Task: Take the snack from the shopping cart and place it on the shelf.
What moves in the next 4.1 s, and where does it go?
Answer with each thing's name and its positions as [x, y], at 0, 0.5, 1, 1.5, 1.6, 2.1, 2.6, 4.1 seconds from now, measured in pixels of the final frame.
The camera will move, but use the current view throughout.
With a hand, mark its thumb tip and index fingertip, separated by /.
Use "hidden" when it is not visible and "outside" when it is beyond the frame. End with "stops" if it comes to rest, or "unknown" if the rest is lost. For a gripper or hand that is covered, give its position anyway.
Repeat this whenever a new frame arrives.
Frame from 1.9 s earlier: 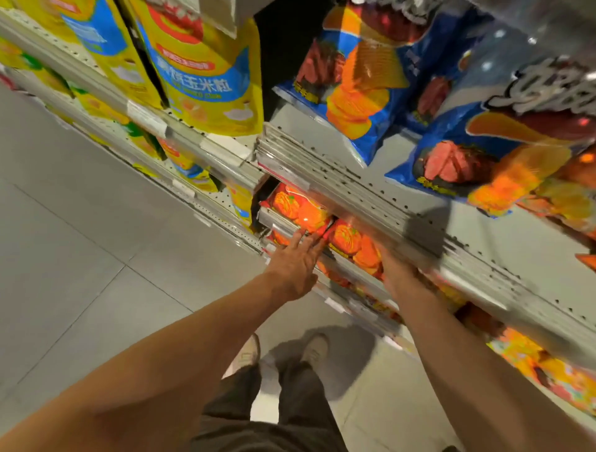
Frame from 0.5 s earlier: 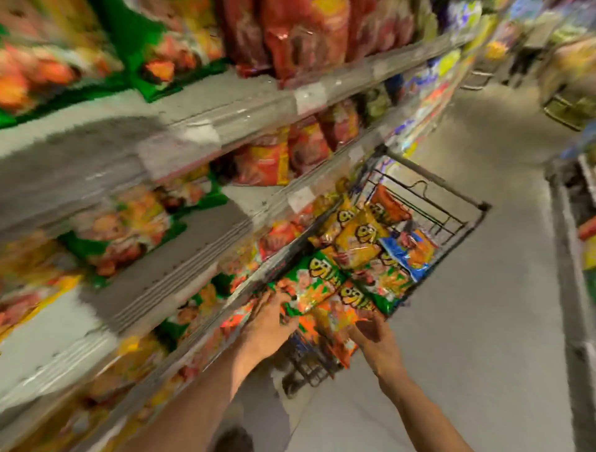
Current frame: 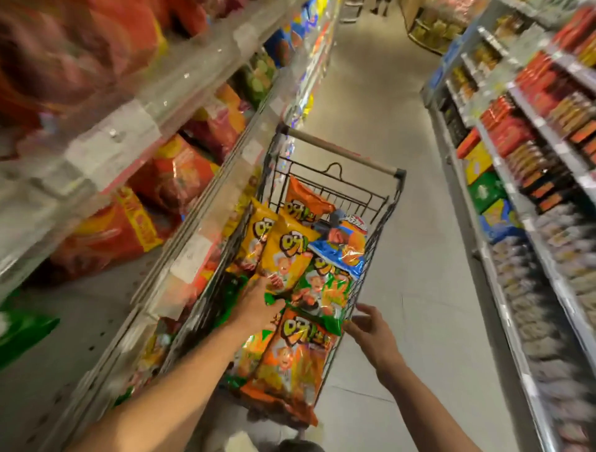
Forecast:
yellow potato stick bag: [287, 252] [287, 252] [288, 256] [282, 237] [274, 240] [256, 299] [252, 313] outside
blue potato chip bag: [342, 244] [342, 244] [343, 249] [344, 248] [340, 247] [306, 277] [311, 291] outside
left hand: [283, 298]/[271, 279] [293, 254]/[264, 235] [292, 257]/[267, 247] [280, 243]/[258, 233] [274, 243]/[250, 230] [264, 296]/[245, 286] [261, 307]/[242, 299] outside
right hand: [342, 324]/[352, 310] [355, 240]/[343, 221] [345, 230]/[323, 230] [339, 234]/[327, 236] [332, 244]/[320, 245] [309, 284]/[325, 258] [323, 308]/[316, 289] outside/[295, 425]

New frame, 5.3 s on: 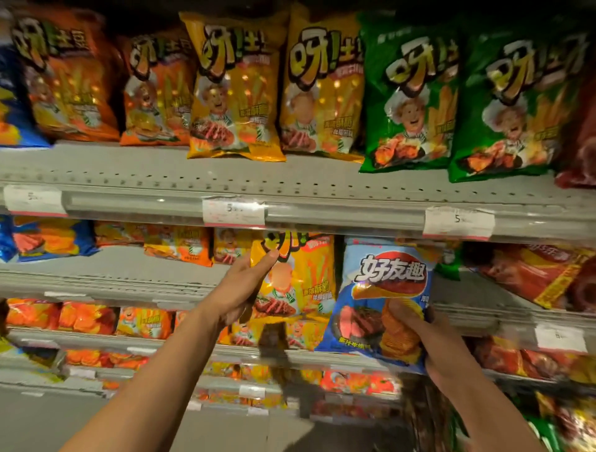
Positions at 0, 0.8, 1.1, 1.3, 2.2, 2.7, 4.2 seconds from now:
yellow potato stick bag: [293, 275] [312, 269] [303, 260] stops
blue potato chip bag: [380, 300] [382, 289] [363, 289] [356, 289] [18, 242] outside outside
left hand: [282, 247]/[285, 252] [293, 254]/[279, 245] [296, 271]/[297, 249] [266, 281]/[272, 260] outside outside [124, 301]/[127, 268]
right hand: [395, 306]/[392, 301] [393, 286]/[387, 278] [374, 289]/[371, 285] [364, 293]/[362, 278] [4, 232]/[37, 229] outside [133, 291]/[162, 260]

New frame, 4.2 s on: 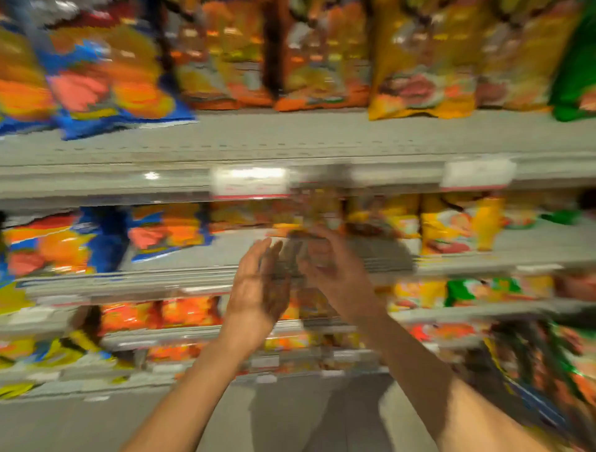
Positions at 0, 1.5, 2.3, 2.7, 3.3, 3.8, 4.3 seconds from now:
yellow potato stick bag: hidden outside outside outside outside [472, 345] [422, 277]
green potato stick bag: hidden outside outside outside outside [593, 382] [532, 297]
left hand: [300, 284]/[290, 250] outside outside outside outside [473, 335]/[447, 314] [431, 269]/[397, 247]
right hand: [315, 271]/[328, 237] outside outside outside outside outside [543, 304]/[529, 277]

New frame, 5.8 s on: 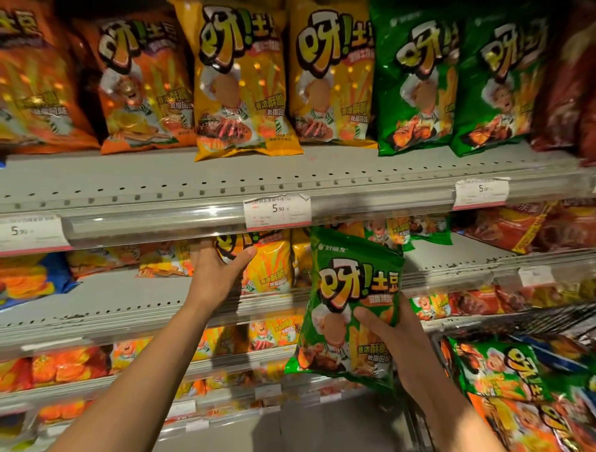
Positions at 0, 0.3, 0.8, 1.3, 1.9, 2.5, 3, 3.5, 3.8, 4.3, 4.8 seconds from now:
green potato stick bag: [349, 308] [418, 264] [400, 245] [385, 249] stops
green potato stick bag: [494, 368] [494, 368] [494, 368] [494, 368] [494, 368] [494, 368] [494, 368] [503, 374] [515, 359] [526, 358] [557, 363]
orange potato stick bag: [526, 424] [526, 424] [526, 424] [526, 424] [526, 424] [526, 424] [526, 424] [536, 426] [560, 409] [581, 412] outside
left hand: [256, 249]/[241, 255] [297, 280]/[275, 245] [363, 299]/[347, 264] [355, 301]/[338, 263] [398, 329]/[388, 294] [519, 394]/[515, 365] [531, 383]/[518, 360] [509, 375]/[493, 351] [526, 360]/[508, 344] [536, 362]/[525, 347] [571, 373]/[550, 349]
right hand: [359, 312]/[371, 287] [427, 254]/[433, 239] [401, 226]/[407, 208] [389, 235]/[404, 215] [441, 314]/[462, 280] outside [595, 434]/outside [569, 447]/[571, 445] [583, 419]/outside [581, 420]/[587, 433] outside

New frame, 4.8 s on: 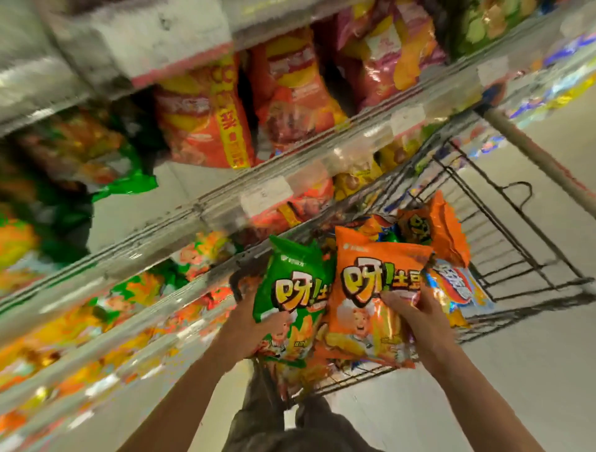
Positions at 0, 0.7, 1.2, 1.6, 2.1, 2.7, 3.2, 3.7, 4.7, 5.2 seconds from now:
green potato stick bag: [292, 300] [108, 248] [113, 187] [119, 191] [100, 197] stops
orange potato stick bag: [372, 298] [250, 293] [289, 231] [272, 222] [237, 248] outside outside outside outside outside
left hand: [291, 316]/[284, 287] [80, 270]/[56, 247] [59, 166]/[46, 175] [74, 182]/[61, 195] [150, 236]/[118, 202] outside outside outside outside outside
right hand: [382, 296]/[389, 276] [285, 287]/[294, 251] [307, 225]/[306, 200] [285, 215]/[283, 188] [257, 238]/[249, 209] outside/[24, 378] outside outside outside outside

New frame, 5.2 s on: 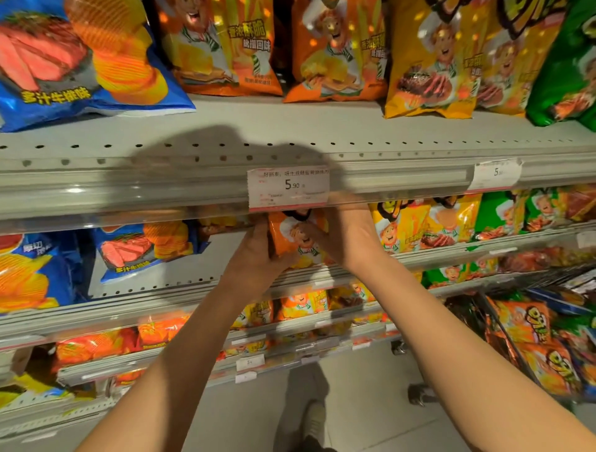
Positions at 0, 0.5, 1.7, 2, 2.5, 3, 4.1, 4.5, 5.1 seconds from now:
orange potato stick bag: [300, 238] [319, 229] stops
orange potato stick bag: [521, 322] [521, 322] [521, 322] [521, 322] [529, 324] [551, 313] outside outside outside
left hand: [299, 255]/[284, 225] [372, 256]/[350, 210] [577, 338]/[572, 325] [548, 320]/[541, 303] [530, 327]/[505, 306] [543, 314]/[524, 298] outside outside outside
right hand: [301, 225]/[308, 214] [390, 250]/[396, 209] outside outside outside outside outside outside outside

